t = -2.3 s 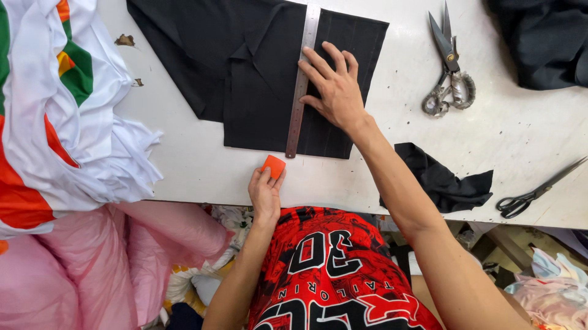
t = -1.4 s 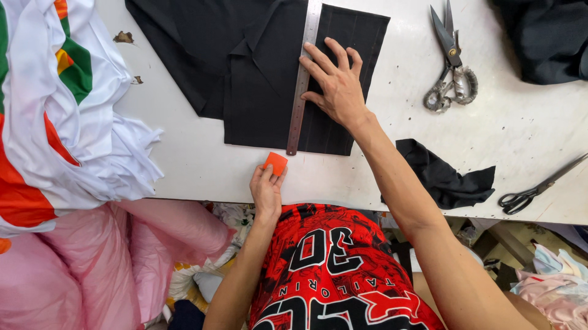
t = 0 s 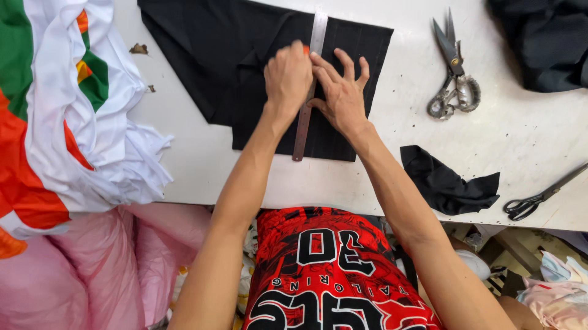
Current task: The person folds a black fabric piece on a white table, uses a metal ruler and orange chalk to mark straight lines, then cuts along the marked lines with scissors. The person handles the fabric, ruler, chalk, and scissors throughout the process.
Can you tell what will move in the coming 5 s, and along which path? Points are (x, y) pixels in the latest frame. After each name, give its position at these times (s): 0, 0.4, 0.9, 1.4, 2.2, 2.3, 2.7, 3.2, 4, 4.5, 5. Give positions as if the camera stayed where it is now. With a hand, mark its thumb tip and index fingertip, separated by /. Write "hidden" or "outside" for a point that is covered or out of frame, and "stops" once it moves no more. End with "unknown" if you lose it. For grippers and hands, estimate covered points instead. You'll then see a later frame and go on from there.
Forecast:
metal ruler: (310, 87) (308, 93) (305, 92) (297, 85) (292, 87) stops
orange tailor's chalk: (305, 50) (289, 179) (298, 170) (286, 169) (281, 170) (281, 171) (282, 171) (281, 170) (280, 174) (278, 100) (285, 18)
left hand: (305, 57)/(301, 61) (287, 182)/(285, 183) (292, 170)/(295, 177) (280, 169)/(283, 174) (276, 170)/(279, 177) (276, 171)/(280, 176) (277, 170)/(280, 177) (276, 170)/(279, 176) (273, 173)/(277, 181) (273, 101)/(272, 107) (279, 17)/(276, 23)
right hand: (313, 107)/(315, 73) (311, 108)/(315, 72) (336, 25)/(329, 13) (347, 19)/(348, 32) stops

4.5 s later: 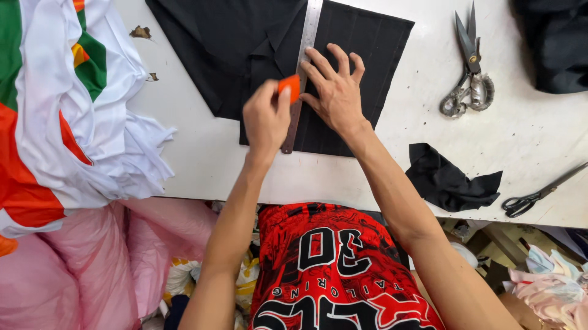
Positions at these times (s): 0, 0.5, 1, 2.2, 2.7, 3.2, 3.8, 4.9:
metal ruler: (302, 73) (302, 75) (301, 75) (300, 73) hidden hidden (372, 147) (364, 164)
orange tailor's chalk: (289, 88) outside hidden (274, 24) (285, 170) (294, 176) (294, 95) (280, 55)
left hand: (285, 89)/(283, 95) outside/(288, 4) (286, 93)/(285, 95) (268, 22)/(263, 31) (279, 167)/(280, 174) (289, 174)/(293, 179) (289, 90)/(289, 88) (283, 65)/(280, 68)
right hand: (305, 96)/(305, 64) (305, 97)/(306, 65) (303, 96)/(305, 65) (316, 74)/(319, 47) unknown

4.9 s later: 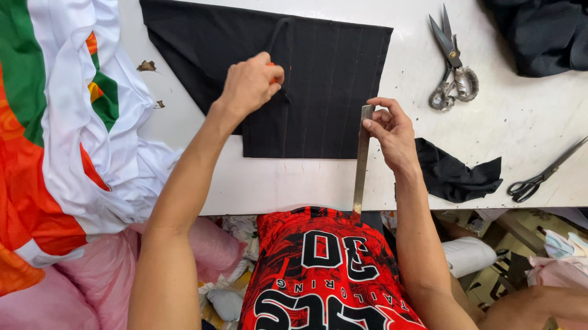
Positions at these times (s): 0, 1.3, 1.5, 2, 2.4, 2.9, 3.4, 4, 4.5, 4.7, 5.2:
metal ruler: (362, 163) (314, 153) (285, 120) (274, 82) (274, 85) (275, 88) (277, 90) (276, 90) (271, 86) stops
orange tailor's chalk: (272, 72) (244, 68) (251, 168) (261, 160) (262, 167) (264, 168) (264, 170) (265, 170) (255, 172) (239, 158) (250, 62)
left hand: (276, 80)/(273, 84) (260, 67)/(249, 63) (267, 160)/(266, 156) (271, 155)/(264, 150) (271, 163)/(260, 159) (270, 162)/(262, 162) (269, 164)/(262, 163) (269, 164)/(263, 163) (263, 166)/(254, 157) (239, 160)/(236, 143) (252, 66)/(249, 45)
right hand: (363, 121)/(368, 103) (319, 109)/(317, 93) (292, 69)/(295, 51) (276, 25)/(292, 18) (301, 6)/(307, 11) (328, 20)/(323, 35) (328, 26)/(324, 40) (328, 23)/(326, 37) (291, 58)/(289, 41) (280, 104)/(271, 72) (282, 108)/(272, 73)

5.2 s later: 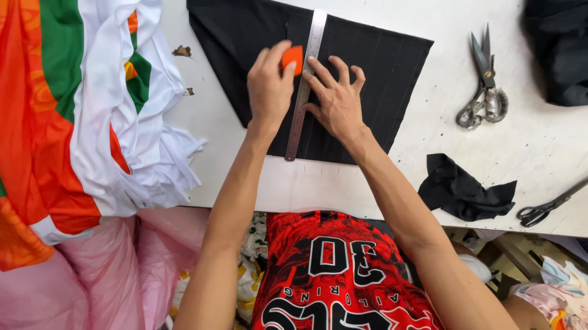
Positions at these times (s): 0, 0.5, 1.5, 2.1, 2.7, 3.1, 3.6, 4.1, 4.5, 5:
metal ruler: (305, 85) (305, 85) (306, 89) outside outside hidden hidden hidden hidden hidden
orange tailor's chalk: (292, 60) (310, 17) (287, 164) outside (245, 89) (224, 148) stops
large shears with cloth-wrapped handles: (487, 79) (487, 79) (487, 79) (487, 79) (479, 85) (439, 173) (372, 197) (374, 193) (377, 188) (379, 181)
left hand: (288, 64)/(289, 42) (298, 27)/(305, 11) (286, 165)/(280, 163) outside (239, 92)/(228, 81) (331, 124)/(320, 108) (383, 105)/(377, 83) stops
right hand: (309, 108)/(306, 73) (309, 107)/(309, 67) (339, 9)/(323, 9) outside (463, 118)/(480, 109) (414, 195)/(429, 194) (360, 217)/(369, 219) (356, 211)/(369, 217) (361, 207)/(374, 211) (362, 200)/(376, 204)

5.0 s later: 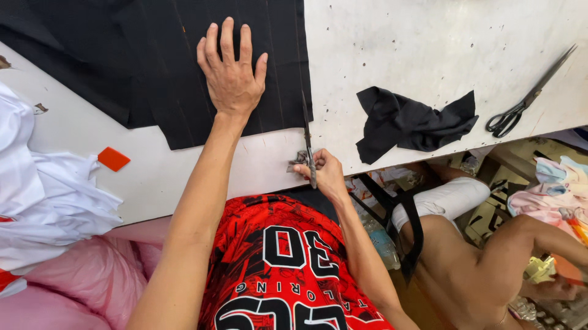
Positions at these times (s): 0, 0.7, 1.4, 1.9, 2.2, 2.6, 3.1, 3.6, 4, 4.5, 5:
large shears with cloth-wrapped handles: (308, 140) (305, 128) (303, 115) (302, 103) (301, 90) (300, 80) (299, 65) (299, 55) (298, 46) (298, 31) (297, 19)
right hand: (295, 166)/(313, 165) (290, 155)/(311, 154) (289, 143)/(310, 144) (288, 135)/(310, 134) (284, 121)/(308, 122) (282, 113)/(308, 114) (281, 102)/(307, 102) (278, 92)/(297, 95) (276, 79)/(295, 84) (275, 68)/(296, 74) (277, 53)/(298, 64)

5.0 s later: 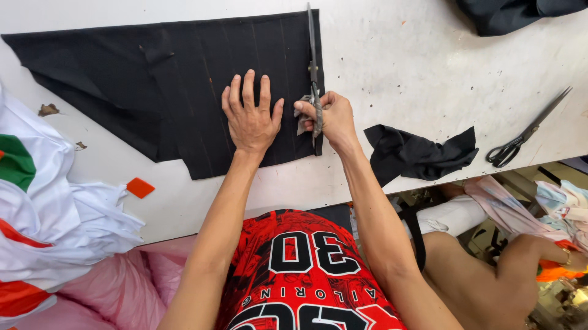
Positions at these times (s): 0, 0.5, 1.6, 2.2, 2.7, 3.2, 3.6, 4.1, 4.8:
large shears with cloth-wrapped handles: (313, 72) (316, 208) (300, 184) (299, 176) (298, 166) (296, 155) (294, 141) (293, 126) (292, 107)
right hand: (294, 102)/(312, 109) (308, 231)/(323, 228) (287, 209)/(304, 208) (286, 203)/(305, 200) (283, 192)/(304, 190) (281, 182)/(303, 180) (278, 169)/(300, 169) (277, 156)/(300, 156) (275, 135)/(300, 137)

